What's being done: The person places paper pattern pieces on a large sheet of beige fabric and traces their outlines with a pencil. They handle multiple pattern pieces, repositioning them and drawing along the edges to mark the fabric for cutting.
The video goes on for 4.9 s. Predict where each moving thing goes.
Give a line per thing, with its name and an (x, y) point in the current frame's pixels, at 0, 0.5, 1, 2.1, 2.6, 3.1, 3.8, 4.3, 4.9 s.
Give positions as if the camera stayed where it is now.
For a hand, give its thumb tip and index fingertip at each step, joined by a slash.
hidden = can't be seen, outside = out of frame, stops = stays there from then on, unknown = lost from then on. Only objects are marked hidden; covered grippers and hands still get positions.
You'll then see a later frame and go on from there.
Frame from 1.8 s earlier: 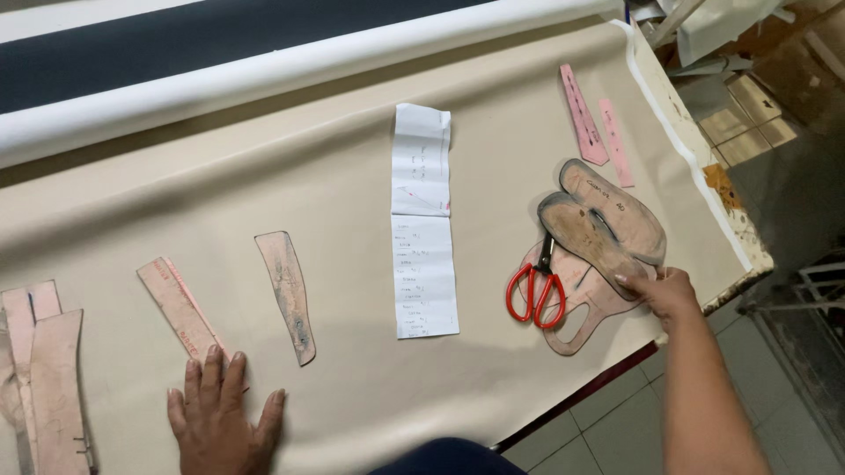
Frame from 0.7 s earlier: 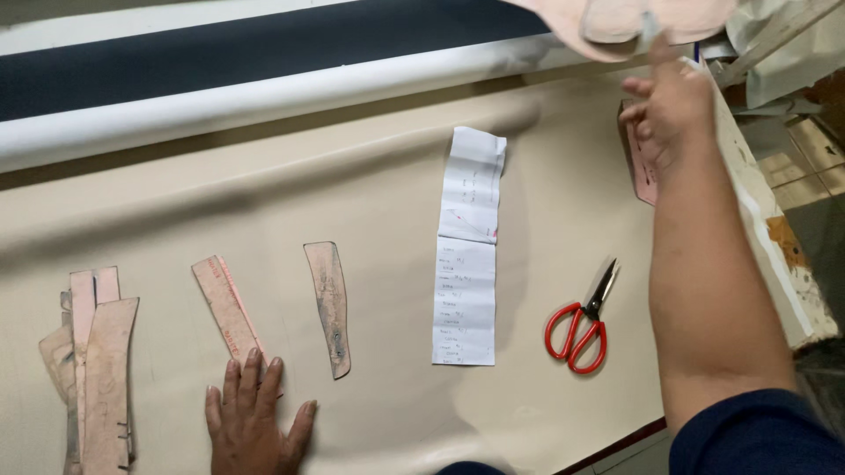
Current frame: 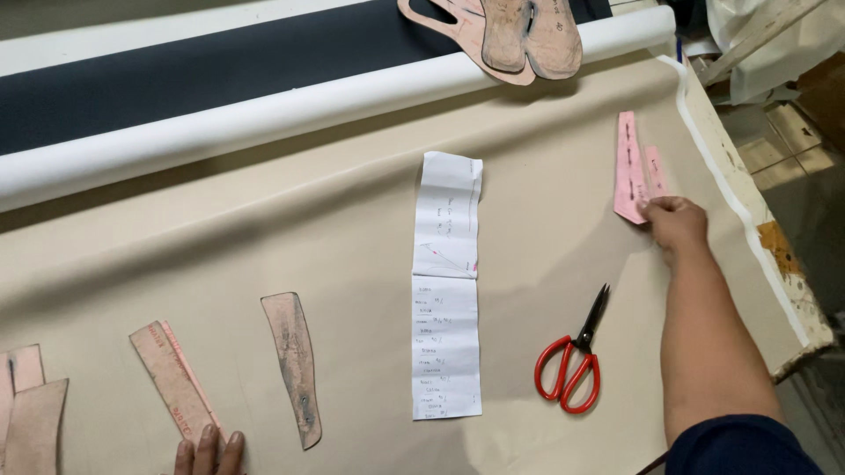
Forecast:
pair of pointed pink pattern strips: (636, 172) (667, 192) (650, 169) outside hidden hidden hidden hidden hidden
curved tapered pattern piece: (293, 367) (293, 367) (293, 367) (293, 367) (293, 367) (293, 367) (293, 367) (293, 367) (280, 331)
left hand: (279, 446)/(237, 401) (278, 435)/(236, 393) (283, 442)/(234, 399) outside outside outside outside outside outside
right hand: (629, 192)/(644, 191) (639, 210)/(653, 218) (633, 192)/(646, 190) (304, 421)/(290, 404) unknown

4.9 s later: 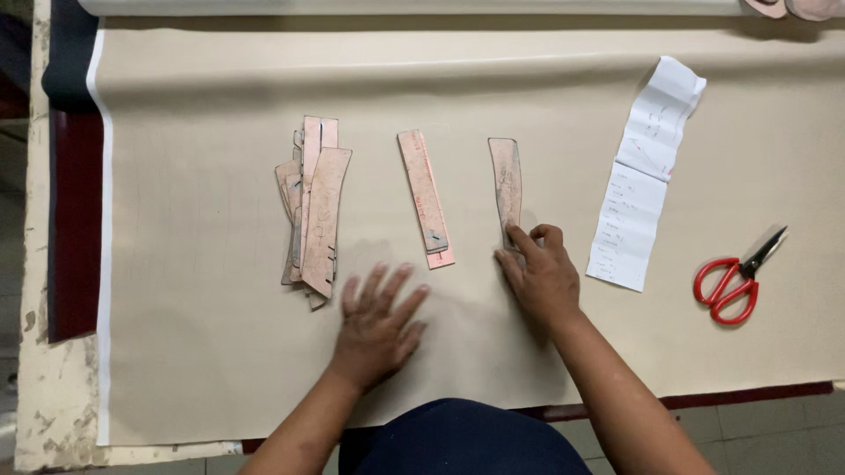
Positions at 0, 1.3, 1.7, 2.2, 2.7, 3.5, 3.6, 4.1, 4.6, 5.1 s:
curved tapered pattern piece: (507, 193) (544, 197) (550, 192) (588, 153) (552, 187) (557, 186) (558, 187) (560, 184) (563, 181) (567, 178)
left hand: (425, 323)/(426, 284) (509, 252)/(507, 212) (531, 261)/(526, 203) (516, 236)/(512, 190) (532, 252)/(528, 204) (531, 253)/(515, 213) (532, 253)/(526, 220) stops
right hand: (498, 251)/(511, 225) (548, 243)/(558, 211) (539, 189)/(567, 168) (610, 174)/(593, 163) (556, 226)/(556, 210) (560, 239)/(557, 214) stops

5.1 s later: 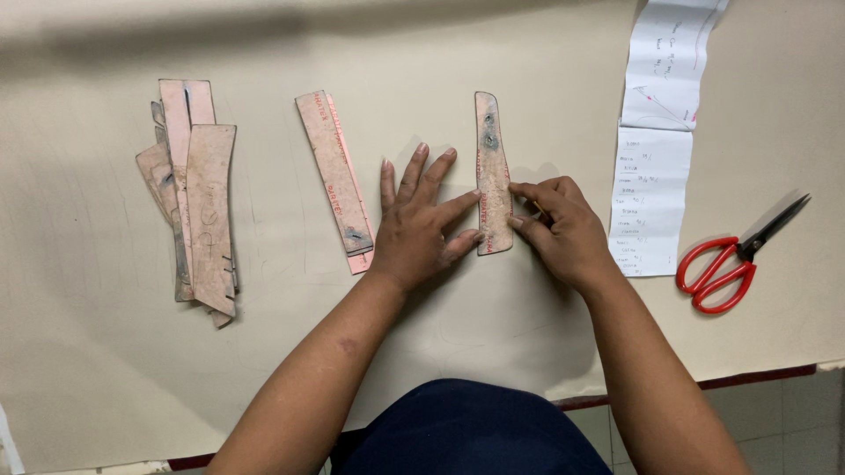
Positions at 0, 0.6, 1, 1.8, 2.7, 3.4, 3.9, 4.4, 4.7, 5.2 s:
curved tapered pattern piece: (492, 175) (485, 171) (469, 176) stops
thin yellow marking pencil: (536, 206) (526, 205) (511, 172) (473, 89) (520, 245) (481, 264) (490, 196) (499, 121) (499, 123) (535, 135)
left hand: (481, 239)/(477, 198) (480, 232)/(489, 205) (497, 251)/(497, 205) (489, 221)/(493, 186) (483, 237)/(485, 177) (480, 228)/(484, 186) (473, 182)/(480, 173) (481, 212)/(475, 185) stops
right hand: (514, 222)/(513, 187) (512, 222)/(513, 189) (497, 173)/(496, 169) (473, 84)/(478, 79) (527, 251)/(529, 243) (488, 277)/(490, 265) (484, 190)/(486, 182) (503, 121)/(505, 118) (503, 122)/(508, 120) (519, 133)/(516, 134)

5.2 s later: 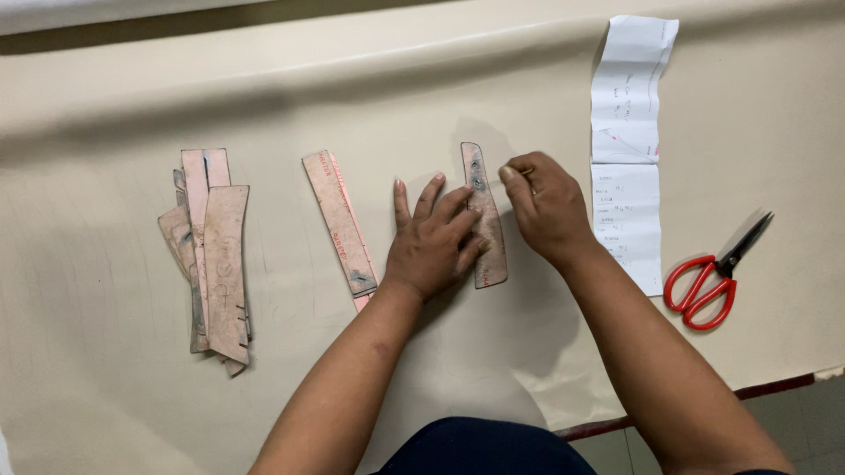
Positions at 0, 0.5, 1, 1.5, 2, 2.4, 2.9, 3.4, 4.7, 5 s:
curved tapered pattern piece: (486, 215) (504, 199) (568, 212) (541, 216) (530, 212) (529, 213) (528, 210) (524, 209) (527, 201) (527, 201)
thin yellow marking pencil: (526, 173) hidden hidden hidden hidden hidden hidden hidden (519, 215) (504, 146)
left hand: (482, 244)/(474, 217) (474, 232)/(454, 199) (468, 229)/(453, 200) (475, 227)/(460, 195) (491, 239)/(497, 209) (491, 239)/(506, 215) (521, 258)/(503, 215) (523, 261)/(504, 217) (537, 261)/(512, 218) (529, 261)/(526, 248)
right hand: (511, 172)/(508, 173) (504, 183)/(503, 180) (550, 218)/(572, 193) (532, 229)/(549, 193) (536, 247)/(540, 199) (535, 250)/(537, 201) (535, 249)/(536, 201) (535, 249)/(534, 203) (518, 202)/(520, 199) (509, 141)/(513, 136)

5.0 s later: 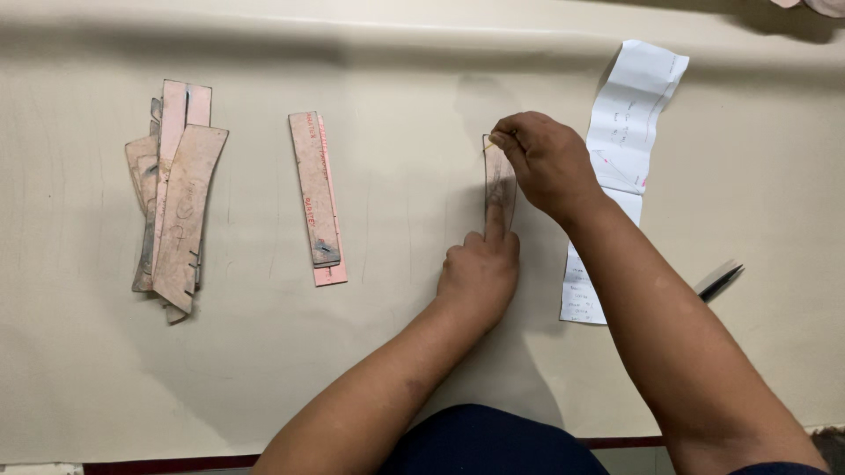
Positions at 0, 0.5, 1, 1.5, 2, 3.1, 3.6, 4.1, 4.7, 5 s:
curved tapered pattern piece: (499, 195) (499, 195) (499, 195) (499, 195) (499, 195) (499, 195) (499, 195) (496, 195) (412, 178) (423, 196)
thin yellow marking pencil: (491, 141) (520, 134) (525, 228) (504, 285) (503, 230) (517, 262) (517, 261) (555, 252) (560, 185) (599, 201)
left hand: (497, 263)/(496, 250) (493, 264)/(498, 236) (485, 258)/(493, 218) (489, 260)/(495, 219) (488, 218)/(495, 221) (489, 232)/(495, 217) (486, 228)/(495, 216) (486, 247)/(502, 217) (387, 227)/(377, 199) (385, 230)/(390, 214)
right hand: (497, 137)/(502, 133) (522, 126)/(530, 124) (532, 229)/(533, 225) (510, 293)/(511, 288) (506, 234)/(509, 229) (526, 261)/(526, 259) (525, 266)/(524, 262) (537, 247)/(526, 248) (544, 182)/(533, 195) (579, 214)/(563, 202)

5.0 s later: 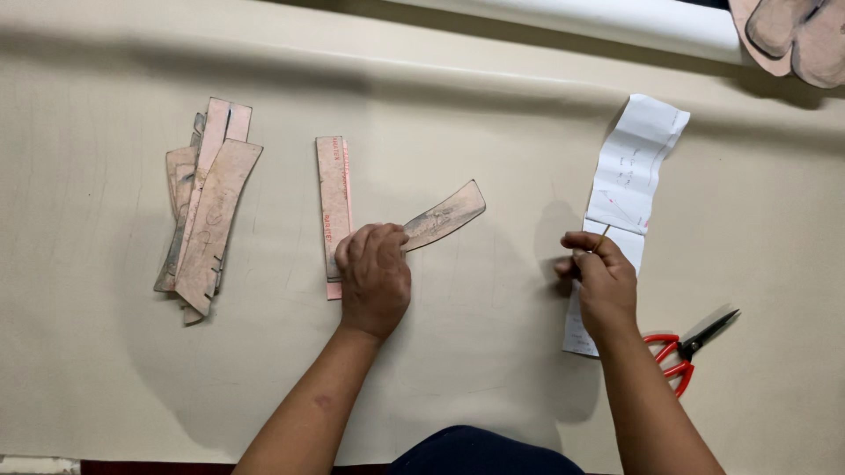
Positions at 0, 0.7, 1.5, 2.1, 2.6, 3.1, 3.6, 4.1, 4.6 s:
curved tapered pattern piece: (437, 220) (296, 241) (268, 236) (289, 255) stops
white handwritten paper list: (617, 224) (617, 224) (622, 224) (621, 227) (714, 264) (740, 283) stops
straight tan pattern strip with red print: (334, 206) (334, 206) (334, 206) (333, 201) (283, 221) stops
straight tan pattern strip with dark tip: hidden hidden hidden hidden (332, 202) (329, 199) (433, 269) (604, 293) (503, 297)
thin yellow marking pencil: (601, 237) (617, 268) (654, 277) (659, 277) (765, 313) hidden hidden hidden hidden
left hand: (396, 250)/(402, 236) (289, 285)/(270, 257) (318, 273)/(303, 254) (342, 263)/(309, 240) (293, 275)/(268, 264) (338, 260)/(311, 240) (426, 339)/(423, 333) (540, 413)/(552, 367) (434, 263)/(411, 232)
right hand: (581, 249)/(567, 236) (594, 280)/(598, 271) (600, 280)/(658, 275) (610, 277)/(643, 282) (726, 313)/(732, 312) (611, 357)/(634, 344) (624, 369)/(628, 352) (606, 328)/(613, 311) (534, 332)/(529, 315)

